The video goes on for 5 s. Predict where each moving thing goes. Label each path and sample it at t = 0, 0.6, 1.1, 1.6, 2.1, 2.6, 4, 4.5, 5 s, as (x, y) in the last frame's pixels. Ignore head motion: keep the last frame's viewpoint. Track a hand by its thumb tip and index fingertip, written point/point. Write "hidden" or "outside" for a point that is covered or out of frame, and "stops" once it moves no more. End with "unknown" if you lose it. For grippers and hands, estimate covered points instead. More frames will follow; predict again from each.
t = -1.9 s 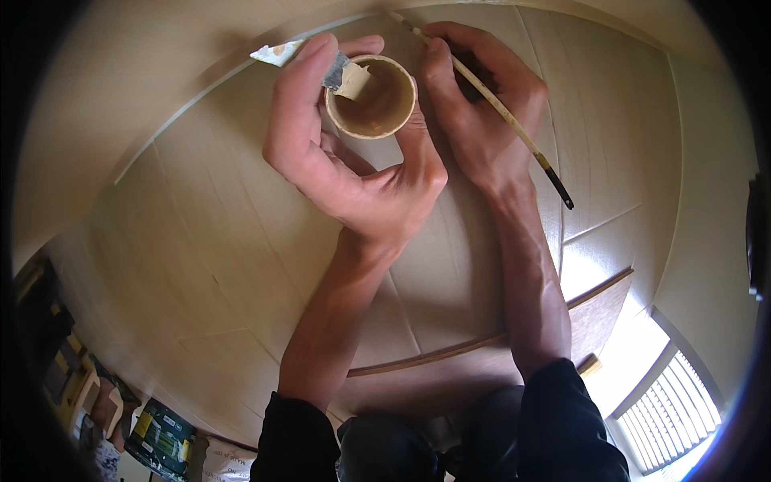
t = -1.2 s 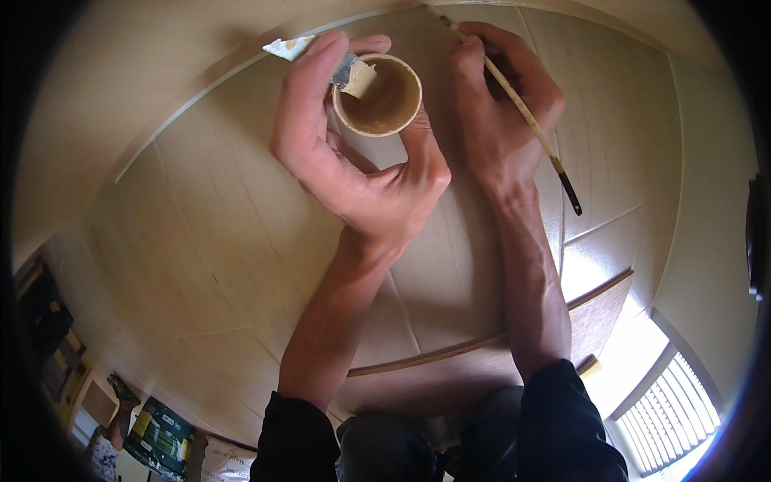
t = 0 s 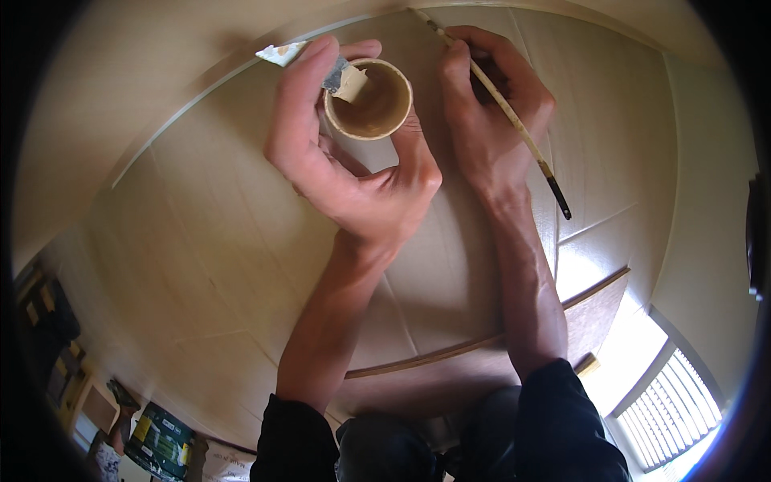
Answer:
small paper cup of beige paint: (367, 99) (362, 101) (451, 127) (527, 169) (508, 200) (508, 200) (508, 200) (550, 217) (380, 173)
thin paintbrush with black end: (507, 108) (562, 125) (624, 206) (622, 212) (652, 206) (652, 229) (649, 234) (650, 234) (617, 206)
paint-smeared metal putty knife: (323, 70) (322, 74) (458, 85) (549, 148) (523, 183) (523, 183) (523, 183) (573, 200) (361, 138)
left hand: (396, 93)/(313, 41) (394, 89)/(312, 40) (462, 138)/(428, 68) (529, 211)/(551, 123) (454, 58)/(435, 12) (514, 92)/(490, 48) (525, 123)/(531, 118) (557, 241)/(589, 175) (448, 187)/(402, 119)
right hand: (455, 42)/(457, 30) (544, 66)/(537, 52) (635, 159)/(628, 146) (611, 158)/(612, 151) (667, 180)/(661, 171) (663, 212)/(662, 204) (659, 218)/(660, 212) (658, 216)/(663, 203) (640, 211)/(629, 183)

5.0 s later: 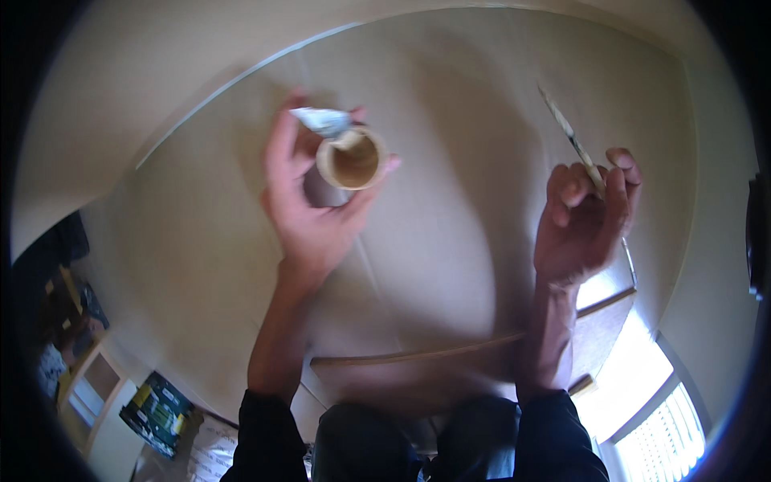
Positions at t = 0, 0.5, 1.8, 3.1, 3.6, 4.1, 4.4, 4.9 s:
small paper cup of beige paint: (353, 159) (412, 186) (351, 161) (333, 154) (340, 147) (369, 140) stops
thin paintbrush with black end: (595, 177) (529, 245) (504, 261) (549, 154) (458, 77) (447, 68) (441, 64) (448, 66)
paint-smeared metal putty knife: (329, 124) (406, 162) (384, 131) (300, 123) (297, 124) (327, 114) (331, 107) (326, 106)
left hand: (382, 161)/(289, 93) (403, 179)/(399, 155) (380, 166)/(412, 152) (359, 151)/(246, 108) (335, 145)/(210, 132) (342, 142)/(213, 130) (340, 141)/(214, 127) (343, 140)/(218, 123)
right hand: (628, 185)/(609, 146) (530, 256)/(532, 222) (414, 210)/(431, 196) (557, 143)/(530, 131) (391, 48)/(392, 40) (367, 37)/(378, 34) (357, 36)/(375, 33) (362, 34)/(370, 32)

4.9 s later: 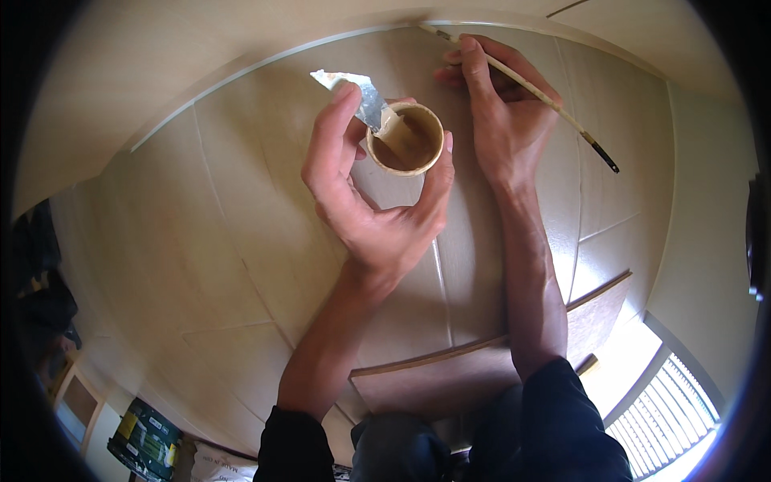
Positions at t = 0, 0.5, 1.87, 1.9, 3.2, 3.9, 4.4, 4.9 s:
thin paintbrush with black end: (532, 89) (538, 92) (511, 97) (511, 98) (540, 98) (554, 103) (561, 107) (556, 100)
paint-smeared metal putty knife: (369, 105) (367, 104) (382, 115) (382, 115) (380, 110) (376, 108) (373, 108) (368, 106)
left hand: (444, 139)/(334, 89) (445, 140)/(339, 85) (451, 147)/(351, 100) (450, 148)/(351, 104) (448, 143)/(352, 92) (446, 140)/(345, 91) stops
right hand: (465, 43)/(457, 41) (474, 42)/(467, 41) (441, 58)/(438, 52) (440, 60)/(438, 53) (481, 44)/(470, 46) (502, 45)/(494, 48) (510, 51)/(502, 53) (502, 47)/(496, 50)

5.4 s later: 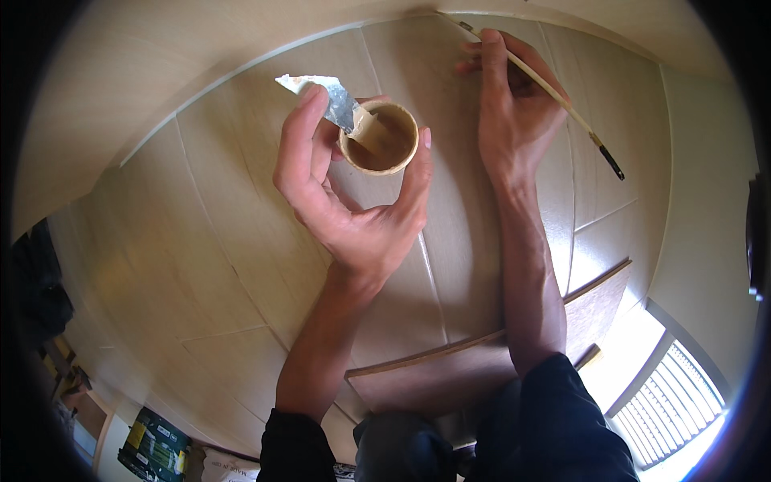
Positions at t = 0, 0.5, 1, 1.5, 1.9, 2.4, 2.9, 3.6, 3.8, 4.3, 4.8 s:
thin paintbrush with black end: (546, 87) (532, 81) (541, 84) (553, 87) (553, 90) (513, 80) (512, 80) (536, 85) (527, 83) (534, 84) (504, 88)
right hand: (489, 33)/(479, 37) (464, 35)/(459, 34) (479, 35)/(473, 38) (499, 34)/(490, 37) (496, 34)/(491, 37) (434, 38)/(437, 36) (433, 36)/(436, 32) (467, 33)/(464, 34) (454, 33)/(454, 34) (465, 32)/(465, 35) (421, 42)/(425, 42)

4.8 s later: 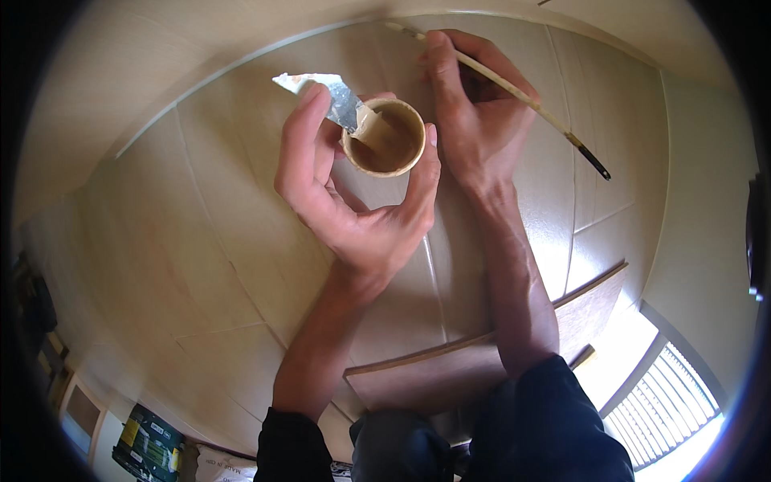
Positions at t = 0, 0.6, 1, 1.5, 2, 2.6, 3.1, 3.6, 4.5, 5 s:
thin paintbrush with black end: (512, 89) (507, 81) (519, 84) (526, 83) (531, 88) (506, 83) (501, 83) (508, 83) (494, 78) (499, 80)
paint-smeared metal putty knife: (342, 104) (336, 95) (338, 94) (339, 94) (342, 94) (341, 92) (334, 92) (332, 92) (338, 94) (340, 91)
left hand: (429, 132)/(307, 88) (426, 130)/(299, 88) (428, 129)/(301, 85) (417, 125)/(292, 79) (427, 128)/(303, 81) (419, 126)/(294, 79) stops
right hand: (433, 39)/(435, 39) (423, 34)/(425, 29) (438, 31)/(437, 29) (451, 22)/(439, 26) (453, 27)/(443, 30) (422, 32)/(420, 34) (414, 29)/(414, 30) (431, 29)/(429, 30) (414, 33)/(412, 29) (423, 33)/(422, 33)

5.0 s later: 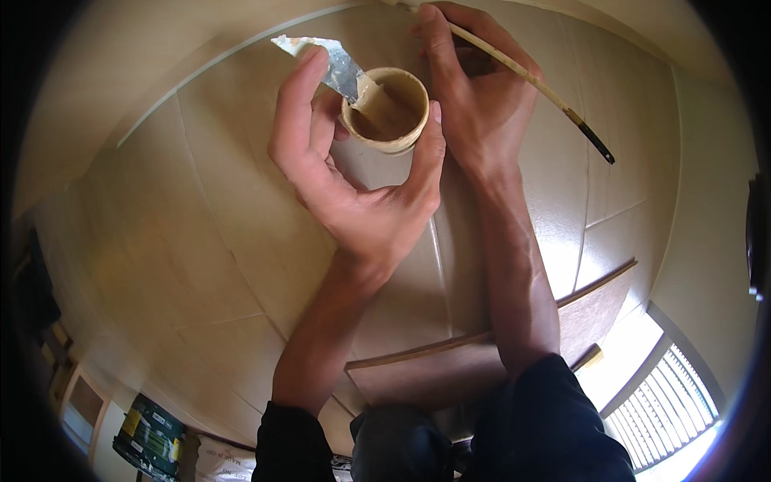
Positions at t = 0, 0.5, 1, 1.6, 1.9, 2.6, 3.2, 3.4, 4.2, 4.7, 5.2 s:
thin paintbrush with black end: (511, 64) (519, 67) (528, 72) (539, 72) (572, 80) (496, 57) (525, 60) (524, 59) (510, 56) (517, 57) (511, 55)
right hand: (430, 14)/(429, 15) (436, 3)/(433, 8) (448, 12)/(446, 16) (464, 14)/(463, 13) (509, 19)/(502, 23) (409, 16)/(406, 17) (436, 8)/(431, 10) (433, 8)/(429, 12) (413, 8)/(412, 12) stops

